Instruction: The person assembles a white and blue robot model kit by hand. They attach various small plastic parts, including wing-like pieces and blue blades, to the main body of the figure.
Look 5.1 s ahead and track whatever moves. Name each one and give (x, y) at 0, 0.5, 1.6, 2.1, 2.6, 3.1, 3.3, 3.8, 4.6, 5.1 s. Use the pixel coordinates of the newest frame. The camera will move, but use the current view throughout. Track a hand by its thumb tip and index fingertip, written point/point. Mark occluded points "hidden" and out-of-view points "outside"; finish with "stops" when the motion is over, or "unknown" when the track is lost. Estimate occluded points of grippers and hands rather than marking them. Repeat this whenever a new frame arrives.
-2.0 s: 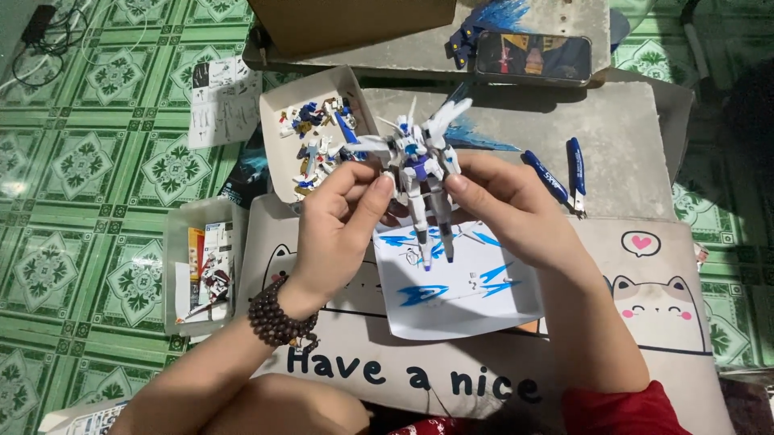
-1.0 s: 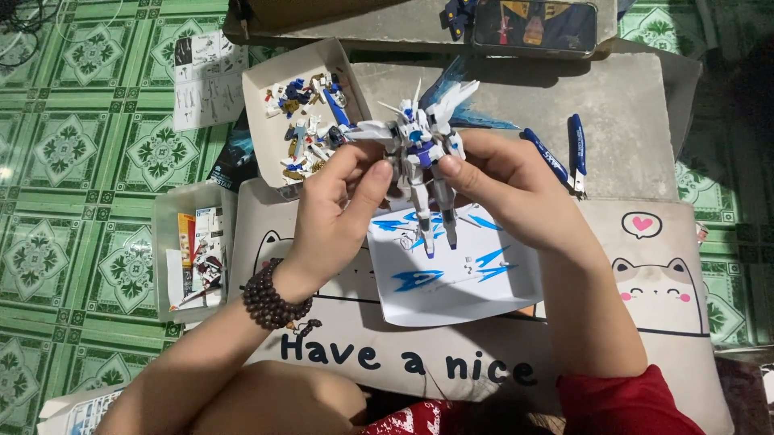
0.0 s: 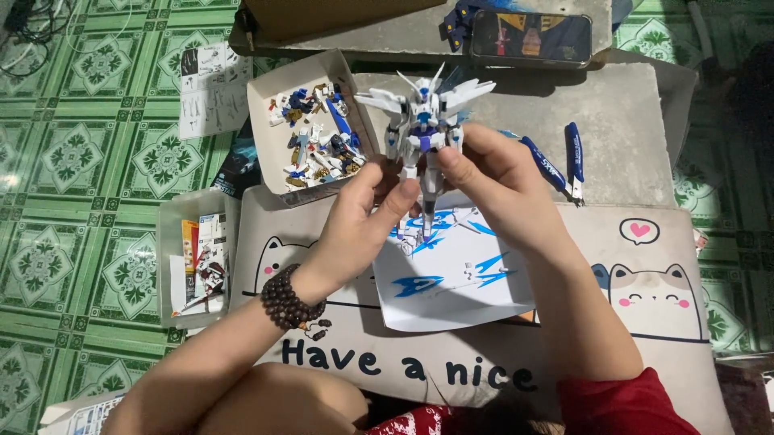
white and blue robot model figure: (423, 139) (420, 142) (428, 129) (443, 119) (446, 159) (442, 181) (438, 194) (430, 204) (420, 208) (427, 198)
small white plastic part: hidden hidden hidden hidden (376, 172) (380, 185) (385, 195) (384, 192) stops
left hand: (413, 186)/(420, 187) (413, 181)/(419, 185) (393, 256)/(398, 256) (423, 248)/(428, 237) (378, 190)/(374, 164) (387, 203)/(392, 176) (402, 219)/(384, 194) (402, 212)/(368, 205) (395, 204)/(370, 213) (393, 202)/(378, 178)
right hand: (442, 154)/(424, 153) (432, 176)/(425, 147) (432, 175)/(434, 132) (442, 173)/(458, 108) (470, 196)/(420, 131) (502, 121)/(403, 170) (456, 203)/(412, 189) (447, 203)/(424, 215) (428, 165)/(395, 209) (443, 164)/(403, 168)

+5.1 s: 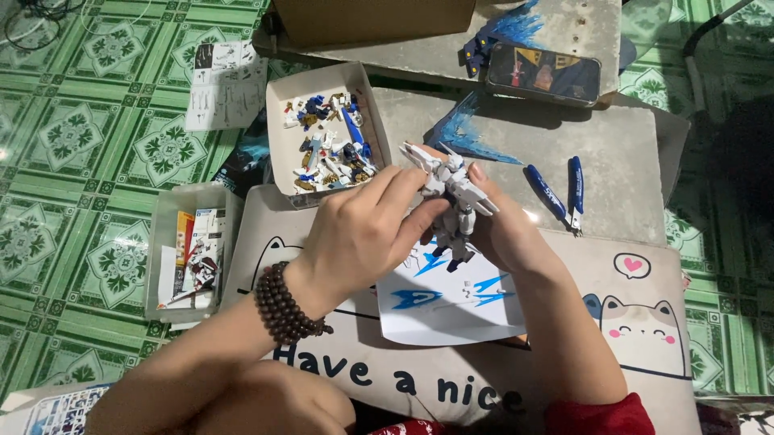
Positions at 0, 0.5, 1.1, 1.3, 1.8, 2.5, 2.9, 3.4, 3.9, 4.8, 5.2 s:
white and blue robot model figure: (456, 203) (454, 203) (444, 209) (446, 211) (454, 213) (443, 196) (480, 161) (474, 168) (473, 172) (474, 173) (486, 192)
small white plastic part: (433, 185) (432, 192) hidden hidden hidden (431, 174) (481, 136) (473, 143) (470, 147) (471, 149) hidden
left hand: (437, 200)/(425, 175) (432, 201)/(420, 192) (425, 221)/(407, 216) (425, 226)/(411, 219) (436, 222)/(417, 218) (427, 192)/(417, 202) (412, 267)/(417, 260) (416, 261)/(421, 252) (415, 259)/(429, 250) (426, 261)/(436, 263) (420, 236)/(442, 237)
right hand: (478, 172)/(433, 173) (466, 181)/(413, 154) (458, 205)/(418, 167) (460, 214)/(416, 179) (467, 216)/(424, 179) (447, 225)/(434, 180) (481, 179)/(479, 133) (474, 189)/(468, 147) (472, 190)/(469, 158) (473, 191)/(472, 155) (505, 198)/(476, 165)

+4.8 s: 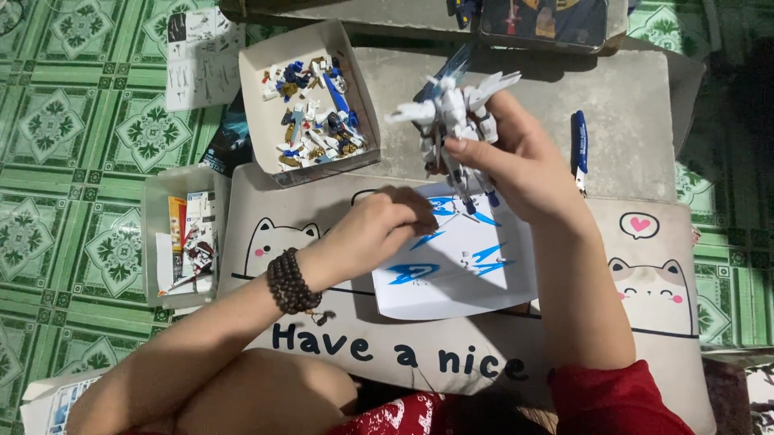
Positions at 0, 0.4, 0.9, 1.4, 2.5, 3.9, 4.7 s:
white and blue robot model figure: (457, 130) (468, 151) (469, 149) (442, 164) (438, 189) (430, 200) (427, 198)
left hand: (413, 229)/(425, 230) (402, 203)/(425, 203) (380, 149)/(385, 121) (384, 159)/(387, 96) (384, 193)/(415, 166) (389, 199)/(405, 171) (376, 186)/(405, 155)
right hand: (457, 151)/(454, 110) (488, 157)/(457, 121) (491, 137)/(429, 122) (473, 143)/(418, 149) (467, 165)/(407, 169) (446, 169)/(410, 160) (444, 166)/(410, 166)

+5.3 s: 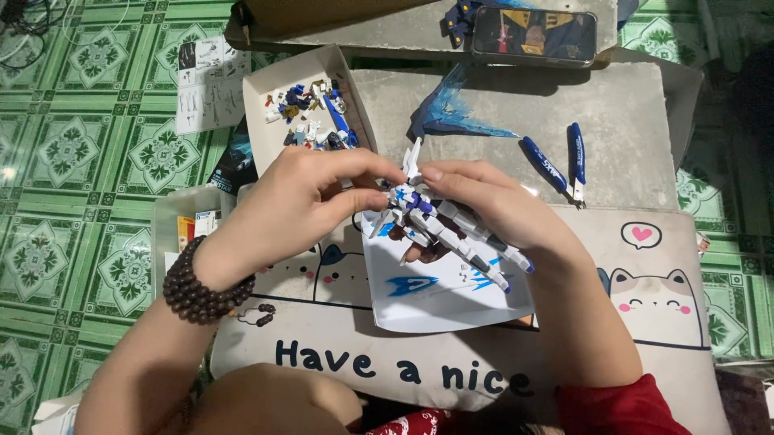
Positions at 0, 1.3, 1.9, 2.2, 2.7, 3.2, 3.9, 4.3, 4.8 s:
white and blue robot model figure: (423, 210) (424, 208) (437, 223) (442, 230) (446, 240) (439, 247) (438, 231) (433, 210) (420, 209)
left hand: (382, 201)/(404, 182) (394, 207)/(402, 173) (408, 250)/(423, 204) (415, 257)/(431, 217) (432, 274)/(436, 193) (423, 278)/(431, 216) (430, 267)/(432, 195) (418, 249)/(426, 157) (383, 202)/(392, 182)
right hand: (438, 178)/(410, 190) (428, 227)/(405, 188) (452, 253)/(432, 202) (453, 263)/(437, 210) (456, 270)/(436, 235) (460, 274)/(431, 241) (459, 251)/(433, 224) (458, 222)/(422, 185) (428, 196)/(408, 175)

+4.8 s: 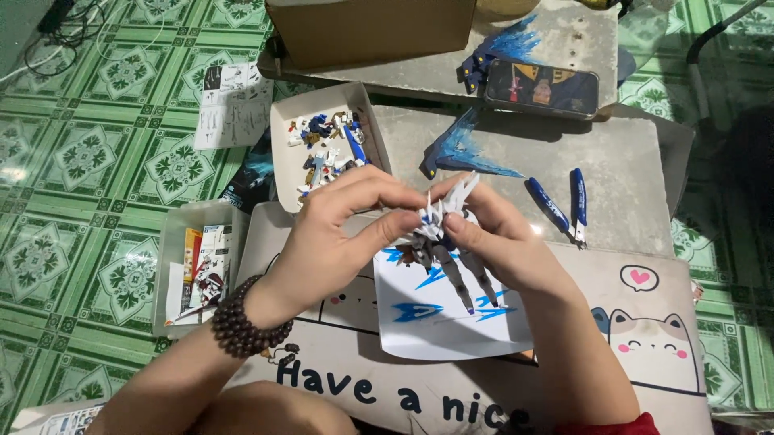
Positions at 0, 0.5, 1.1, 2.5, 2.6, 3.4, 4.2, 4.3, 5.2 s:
white and blue robot model figure: (444, 234) (435, 228) (429, 208) (434, 186) (433, 190) (474, 161) (478, 165) (477, 165) (471, 174)
left hand: (413, 225)/(423, 208) (413, 219)/(428, 189) (397, 207)/(393, 187) (392, 190)/(403, 171) (403, 202)/(408, 182) (387, 194)/(403, 186) (417, 265)/(424, 252) (410, 267)/(425, 253) (388, 179)/(397, 151)
right hand: (450, 223)/(432, 202) (451, 212)/(425, 191) (428, 235)/(418, 208) (437, 205)/(435, 205) (438, 209)/(431, 204) (481, 181)/(478, 153) (495, 178)/(487, 153) (493, 179)/(486, 156) (481, 174)/(471, 144)

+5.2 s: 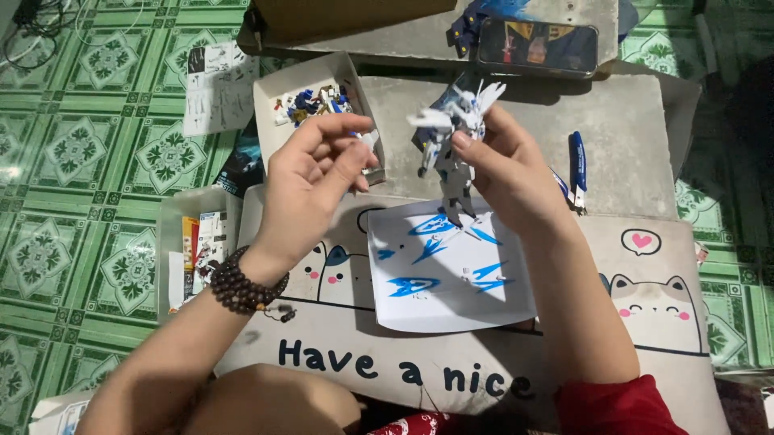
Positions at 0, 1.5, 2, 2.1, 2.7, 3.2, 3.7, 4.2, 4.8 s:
white and blue robot model figure: (452, 145) (426, 161) (429, 166) (432, 176) (418, 219) (410, 232) (422, 214) (410, 187) (409, 178)
translucent blue blade piece: hidden (364, 183) (373, 165) (377, 161) (374, 158) (375, 163) (404, 145) (411, 131) (413, 140)
left hand: (363, 153)/(371, 123) (396, 176)/(388, 155) (400, 179)/(400, 159) (401, 177)/(404, 157) (396, 180)/(387, 183) (393, 189)/(385, 183) (397, 201)/(384, 164) (406, 182)/(403, 151) (395, 171)/(402, 150)
right hand: (462, 144)/(451, 114) (439, 153)/(417, 106) (439, 154)/(415, 109) (439, 156)/(411, 117) (433, 172)/(404, 182) (417, 202)/(393, 198) (434, 185)/(408, 176) (427, 173)/(400, 135) (420, 180)/(427, 155)

